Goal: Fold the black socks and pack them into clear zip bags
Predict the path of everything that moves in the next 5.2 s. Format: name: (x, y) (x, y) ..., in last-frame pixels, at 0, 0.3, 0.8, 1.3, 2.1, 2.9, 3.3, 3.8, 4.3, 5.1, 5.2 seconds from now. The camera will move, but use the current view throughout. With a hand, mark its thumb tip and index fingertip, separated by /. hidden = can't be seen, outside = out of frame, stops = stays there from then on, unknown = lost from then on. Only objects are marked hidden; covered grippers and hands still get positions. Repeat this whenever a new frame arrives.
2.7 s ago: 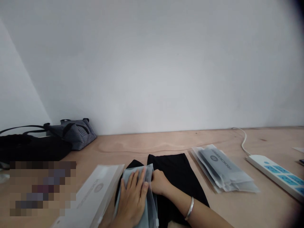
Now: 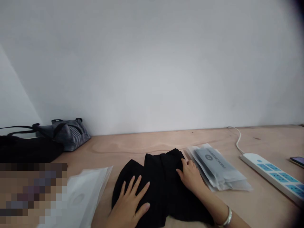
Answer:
frosted zip bag with logo: (217, 163) (217, 163) (217, 163) (217, 163) (217, 163) (217, 163) (217, 163) (217, 163) (219, 165) (145, 201) (147, 201)
black fabric garment: (181, 185) (178, 183) (166, 185) (165, 187) (159, 185) (159, 186) (160, 207) (155, 204) (180, 213) stops
right hand: (180, 169)/(182, 161) (176, 163)/(173, 156) (180, 167)/(174, 157) (169, 175)/(167, 165) (169, 174)/(170, 163) (185, 160)/(176, 155) (204, 221)/(197, 208) (163, 202)/(159, 178) (195, 158)/(198, 151) (153, 190)/(148, 190) (156, 191)/(149, 185)

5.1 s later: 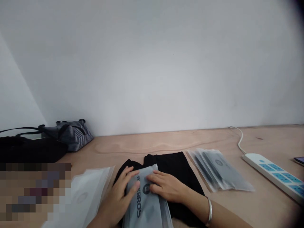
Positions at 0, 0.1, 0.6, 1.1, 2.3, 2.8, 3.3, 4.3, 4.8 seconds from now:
frosted zip bag with logo: (146, 199) (148, 200) (147, 199) (146, 198) (146, 200) (145, 198) (147, 199) (106, 200) (82, 201)
black fabric garment: hidden hidden hidden hidden hidden (159, 188) (183, 185) (179, 187) (181, 188)
left hand: (136, 182)/(139, 173) (144, 189)/(146, 178) unknown
right hand: (154, 189)/(149, 190) (157, 190)/(150, 184) (166, 188)/(163, 174) (156, 164)/(156, 171) (164, 196)/(164, 198) (153, 184)/(154, 184) (181, 156)/(182, 154) (168, 175)/(167, 164) (181, 166)/(185, 163)

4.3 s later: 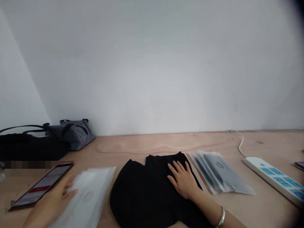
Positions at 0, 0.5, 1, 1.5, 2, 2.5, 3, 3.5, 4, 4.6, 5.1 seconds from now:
frosted zip bag with logo: (110, 199) (84, 199) stops
black fabric garment: (181, 188) (182, 189) (181, 189) (181, 190) (166, 189) (168, 189) (169, 189) (168, 189) (157, 190) (159, 189) (162, 200)
right hand: (169, 176)/(168, 165) (183, 168)/(186, 165) (185, 170)/(186, 168) (184, 169)/(184, 161) (163, 167)/(161, 162) (184, 181)/(170, 173) (174, 175)/(170, 165) (172, 179)/(170, 166) (172, 179)/(170, 166) (182, 160)/(175, 156) (204, 185)/(193, 183)

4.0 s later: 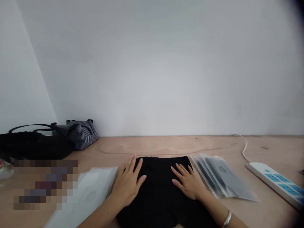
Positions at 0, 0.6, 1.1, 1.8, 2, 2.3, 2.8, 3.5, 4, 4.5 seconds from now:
frosted zip bag with logo: (230, 177) (230, 177) (230, 177) (230, 177) (230, 177) (229, 177) (225, 174) (159, 197) (147, 196) (140, 198)
black fabric garment: (159, 191) (160, 191) (163, 201) (159, 206) (163, 206) stops
left hand: (143, 176)/(139, 161) (141, 161)/(142, 157) (131, 188)/(133, 187) (155, 211)/(155, 185) unknown
right hand: (173, 181)/(172, 168) (184, 162)/(176, 158) (206, 189)/(195, 186) (168, 211)/(162, 186) (180, 178)/(177, 169) (207, 167)/(206, 160) (214, 166)/(210, 161) (185, 186)/(171, 175) (179, 183)/(175, 170) (179, 184)/(174, 173)

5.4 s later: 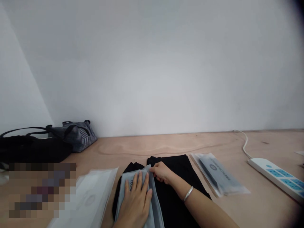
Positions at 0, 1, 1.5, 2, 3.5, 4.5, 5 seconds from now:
frosted zip bag with logo: (139, 199) (138, 205) (136, 205) (139, 204) (85, 202) stops
black fabric garment: hidden hidden (151, 193) (183, 194) (183, 198) (171, 194) (174, 196)
right hand: (149, 169)/(150, 173) (162, 208)/(163, 209) (144, 187)/(148, 189) (179, 163)/(178, 162) (174, 187)/(170, 169) (180, 173)/(172, 162) (185, 180)/(176, 172)

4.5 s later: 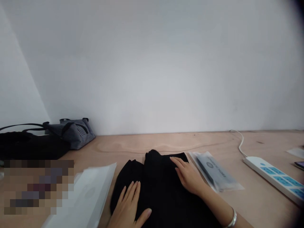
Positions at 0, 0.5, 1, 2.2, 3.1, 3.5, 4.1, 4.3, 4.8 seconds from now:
frosted zip bag with logo: (216, 170) (216, 170) (216, 170) (216, 170) (216, 170) (217, 171) (192, 150) (155, 179) (150, 200)
black fabric garment: (169, 189) (171, 191) (162, 192) (162, 190) (159, 206) (163, 211) stops
left hand: (148, 209)/(142, 184) (165, 197)/(165, 178) (137, 178)/(126, 169) (136, 161)/(136, 161) (147, 202)/(147, 181) unknown
right hand: (178, 170)/(170, 159) (182, 177)/(174, 169) (190, 180)/(173, 169) (190, 162)/(180, 155) (167, 206)/(160, 184) (198, 165)/(196, 158) (198, 159)/(192, 150) (171, 175)/(162, 171) (170, 190)/(167, 174)

